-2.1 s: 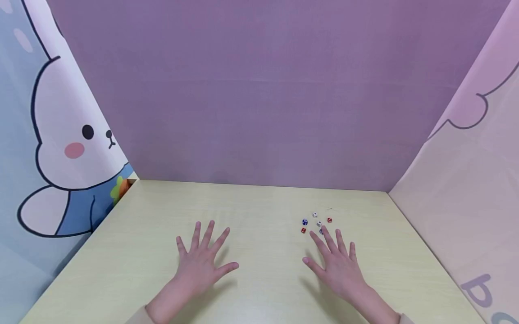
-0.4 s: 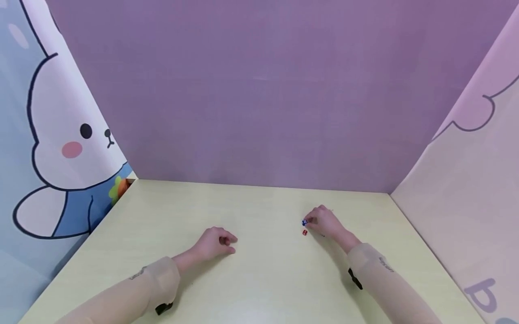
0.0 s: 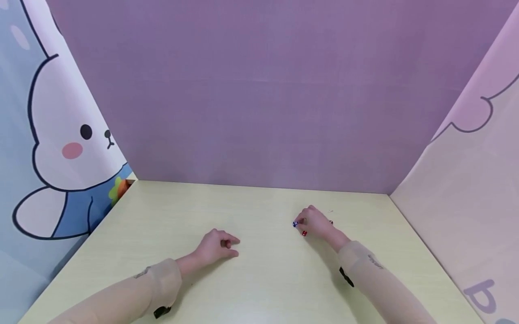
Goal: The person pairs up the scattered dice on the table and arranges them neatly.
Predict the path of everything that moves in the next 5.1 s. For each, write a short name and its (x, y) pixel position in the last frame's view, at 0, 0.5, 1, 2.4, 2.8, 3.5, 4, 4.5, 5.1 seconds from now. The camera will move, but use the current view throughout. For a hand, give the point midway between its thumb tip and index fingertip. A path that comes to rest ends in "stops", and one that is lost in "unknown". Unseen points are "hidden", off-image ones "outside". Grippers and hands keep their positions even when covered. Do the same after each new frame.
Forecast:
blue die: (295, 224) (283, 234) (267, 247) (243, 247) stops
blue die: (323, 234) (323, 234) (323, 234) (323, 234) (323, 234) (323, 234) (323, 234) (320, 234) (313, 240)
right hand: (295, 226) (283, 236) (267, 250) (242, 250) (253, 246) (312, 238) (324, 238) (321, 237) (314, 244)

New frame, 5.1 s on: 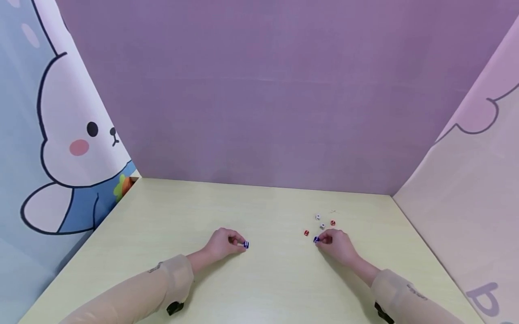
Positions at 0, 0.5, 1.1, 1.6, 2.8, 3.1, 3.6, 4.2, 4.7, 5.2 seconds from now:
blue die: (316, 239) (304, 248) (286, 251) (270, 247) (252, 245) stops
right hand: (317, 243) (305, 251) (286, 255) (270, 251) (252, 248) (254, 248) (285, 244) (323, 231) (324, 230) (321, 234)

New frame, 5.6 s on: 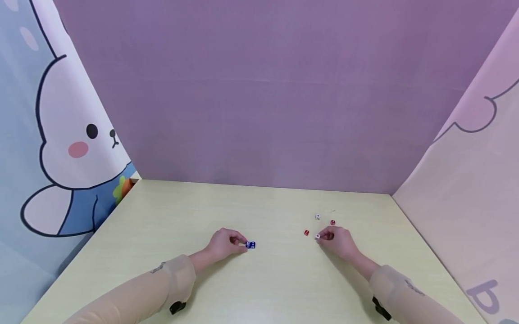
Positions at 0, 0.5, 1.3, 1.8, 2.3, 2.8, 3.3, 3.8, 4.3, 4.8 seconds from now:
white die: (318, 237) (306, 247) (279, 255) (260, 257) (248, 254) stops
right hand: (318, 240) (307, 250) (280, 259) (259, 261) (249, 259) (249, 259) (274, 254) (312, 237) (322, 222) (319, 219)

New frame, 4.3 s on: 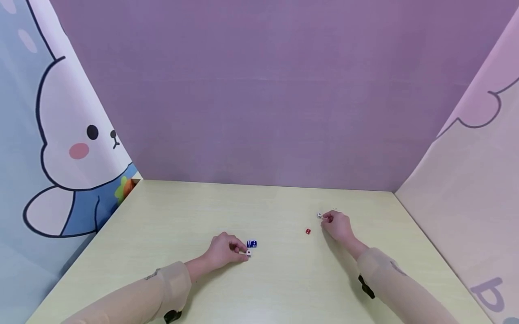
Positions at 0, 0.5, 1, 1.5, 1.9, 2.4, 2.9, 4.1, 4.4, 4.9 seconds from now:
white die: (319, 215) (319, 215) (318, 221) (318, 236) (311, 247) (293, 259) (269, 257) (254, 253) stops
right hand: (323, 221) (320, 217) (317, 223) (317, 239) (311, 251) (293, 263) (269, 261) (259, 256) (285, 252) (312, 235)

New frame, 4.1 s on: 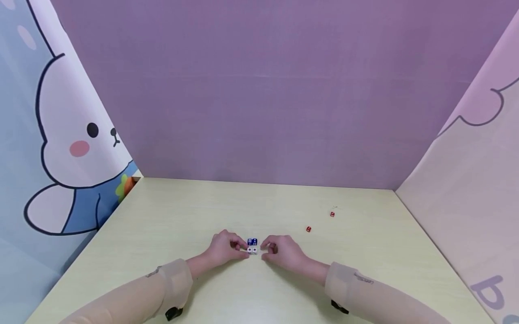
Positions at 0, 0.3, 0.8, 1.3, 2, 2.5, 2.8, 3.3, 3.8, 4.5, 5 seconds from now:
red die: (308, 229) (308, 229) (308, 229) (308, 229) (300, 239) (284, 256) (273, 262) (254, 263) (249, 262) stops
left hand: (247, 254) (247, 254) (247, 253) (247, 254) (242, 257) (244, 261) (247, 265) stops
right hand: (260, 254) (285, 250) (313, 233) (308, 232) (299, 243) (285, 261) (273, 267) (254, 267) (250, 266) (289, 259) (323, 235)

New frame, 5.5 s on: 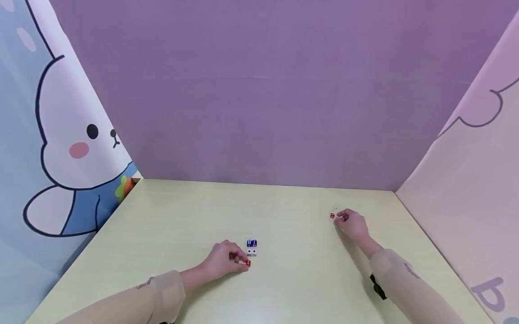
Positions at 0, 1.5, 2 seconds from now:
red die: (332, 215) (310, 233) (294, 253)
right hand: (336, 220) (310, 235) (295, 254)

